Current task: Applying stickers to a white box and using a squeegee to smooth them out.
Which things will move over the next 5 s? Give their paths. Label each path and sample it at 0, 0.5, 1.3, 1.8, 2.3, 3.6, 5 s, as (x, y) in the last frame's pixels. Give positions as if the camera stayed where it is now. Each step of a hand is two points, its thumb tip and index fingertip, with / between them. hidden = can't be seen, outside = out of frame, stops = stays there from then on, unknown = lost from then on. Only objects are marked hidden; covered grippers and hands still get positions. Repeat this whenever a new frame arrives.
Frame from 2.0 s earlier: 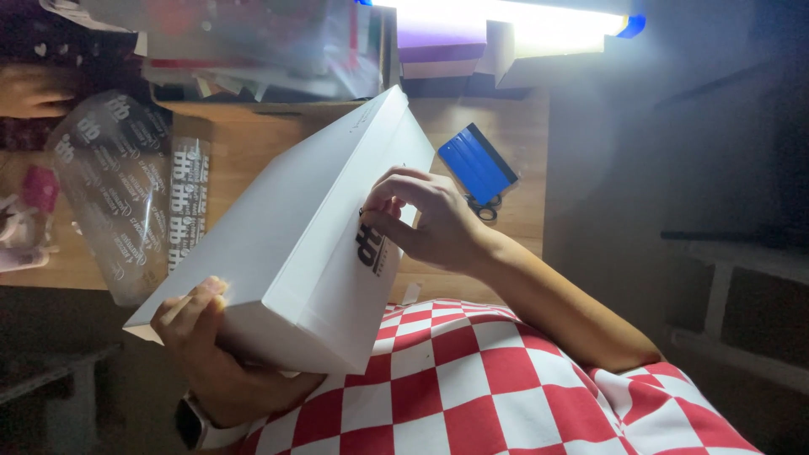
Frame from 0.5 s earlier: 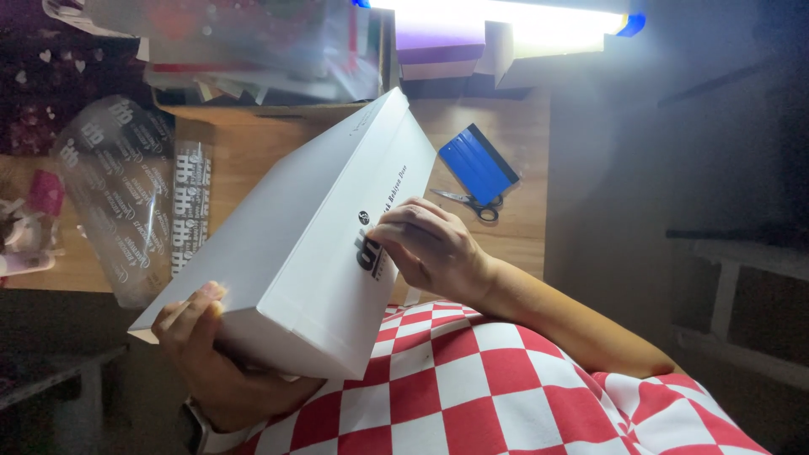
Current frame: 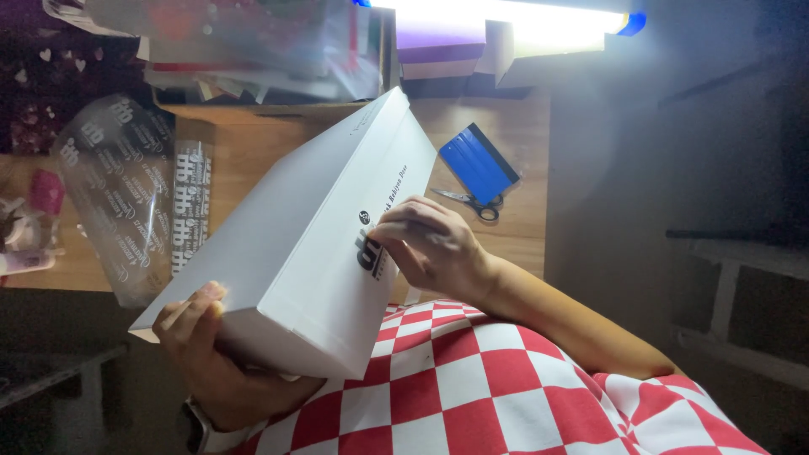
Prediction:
white printed box: (301, 240) (296, 241) (294, 243) (294, 240) (293, 241) (318, 225) (334, 192)
logo sticker with clear transfer film: (370, 253) (370, 253) (367, 247) (365, 244) (367, 243) (387, 245) (387, 245)
left hand: (329, 367)/(208, 310) (323, 369)/(208, 307) (324, 364)/(207, 311) (325, 362)/(204, 307) (324, 360)/(202, 312) (341, 350)/(194, 330) (398, 317)/(401, 305)
right hand: (377, 236)/(373, 234) (376, 250)/(365, 237) (355, 225)/(376, 218) (358, 236)/(361, 216) (366, 230)/(362, 226) (365, 236)/(342, 224) (382, 269)/(421, 214)

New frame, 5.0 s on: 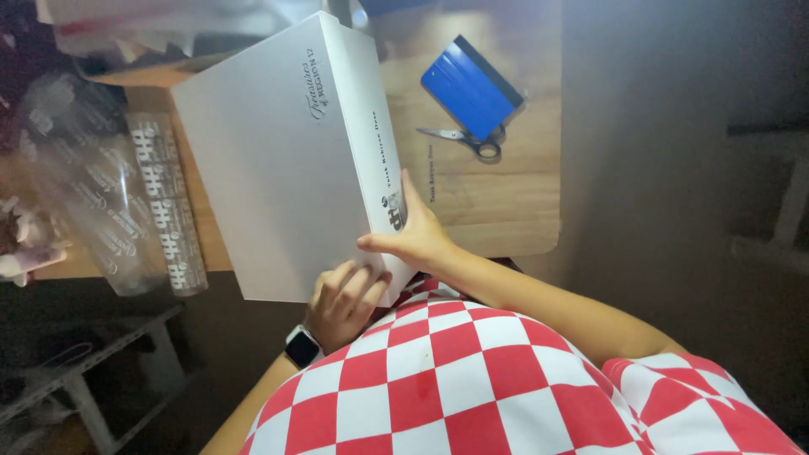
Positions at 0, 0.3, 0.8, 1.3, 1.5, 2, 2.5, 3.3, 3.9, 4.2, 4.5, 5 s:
white printed box: (293, 162) (307, 166) (305, 172) (293, 158) (287, 157) (285, 163) (295, 155) (299, 153) (301, 153) stops
logo sticker with clear transfer film: (394, 210) (394, 210) (382, 220) (379, 221) (380, 222) (380, 222) (374, 220) (373, 216) stops
left hand: (387, 292)/(387, 280) (398, 299)/(401, 234) (373, 261)/(380, 215) (369, 249)/(375, 209) (368, 247)/(374, 208) (323, 273)/(363, 217) (321, 263)/(359, 208) (327, 266)/(364, 198) (328, 265)/(362, 205) (329, 264)/(360, 205) (329, 264)/(358, 205) (344, 268)/(364, 197)
right hand: (359, 245)/(407, 169) (368, 240)/(390, 170) (398, 206)/(392, 213) (382, 215)/(381, 217) (382, 220)/(381, 220) (378, 220)/(379, 221) (375, 217)/(375, 218) (374, 213)/(376, 216) stops

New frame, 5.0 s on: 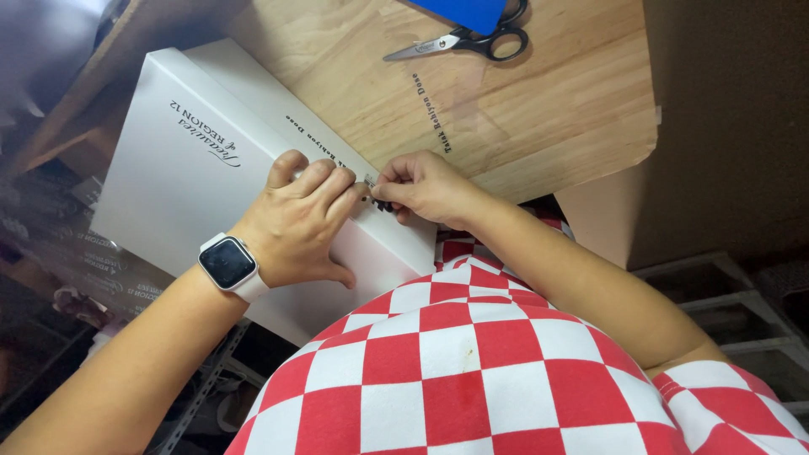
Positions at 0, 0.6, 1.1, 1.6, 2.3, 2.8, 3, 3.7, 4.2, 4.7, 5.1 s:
left hand: (360, 293)/(344, 201) (342, 289)/(355, 204) (342, 288)/(351, 208) (347, 294)/(354, 177) (365, 286)/(349, 195) stops
right hand: (371, 192)/(374, 194) (375, 192)/(373, 192) (373, 194)/(375, 197) (372, 176)/(372, 188) (367, 189)/(375, 195) (367, 194)/(374, 198) (368, 194)/(375, 199) (372, 200)/(378, 203) (374, 191)/(359, 178) (372, 191)/(364, 190) (372, 192)/(369, 195)

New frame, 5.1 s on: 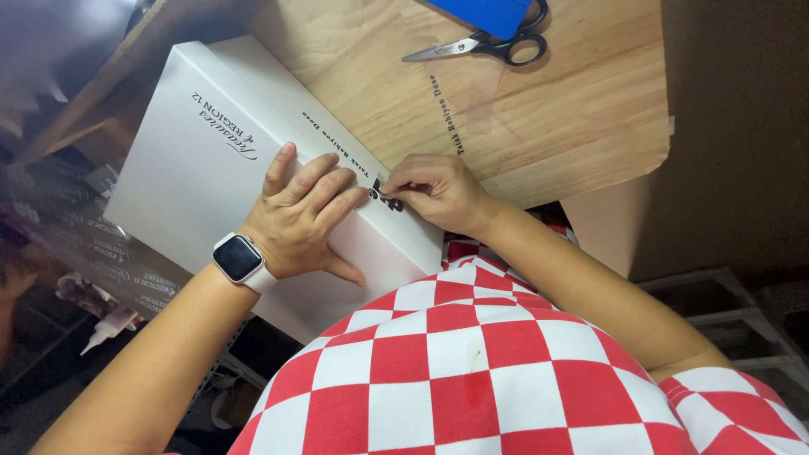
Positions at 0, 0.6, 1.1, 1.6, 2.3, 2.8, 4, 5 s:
right hand: (385, 190)/(382, 193) (385, 191)/(384, 194) (388, 191)/(383, 193) (388, 175)/(372, 173) (386, 178)/(382, 182) (386, 181)/(383, 185) (390, 177)/(383, 163) (393, 193)/(386, 191)

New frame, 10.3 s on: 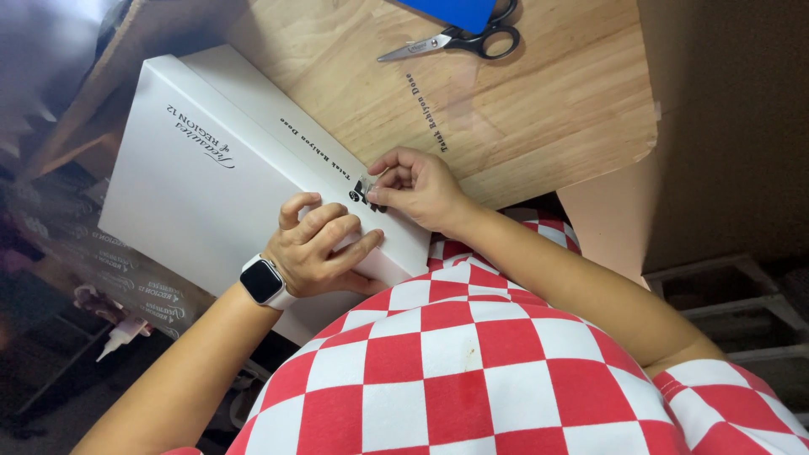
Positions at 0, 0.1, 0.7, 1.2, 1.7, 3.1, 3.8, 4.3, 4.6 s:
right hand: (371, 195)/(369, 170) (372, 195)/(372, 169) (374, 195)/(374, 168) (375, 190)/(376, 168) (381, 186)/(371, 179) (381, 194)/(381, 194) (378, 187)/(378, 190) stops

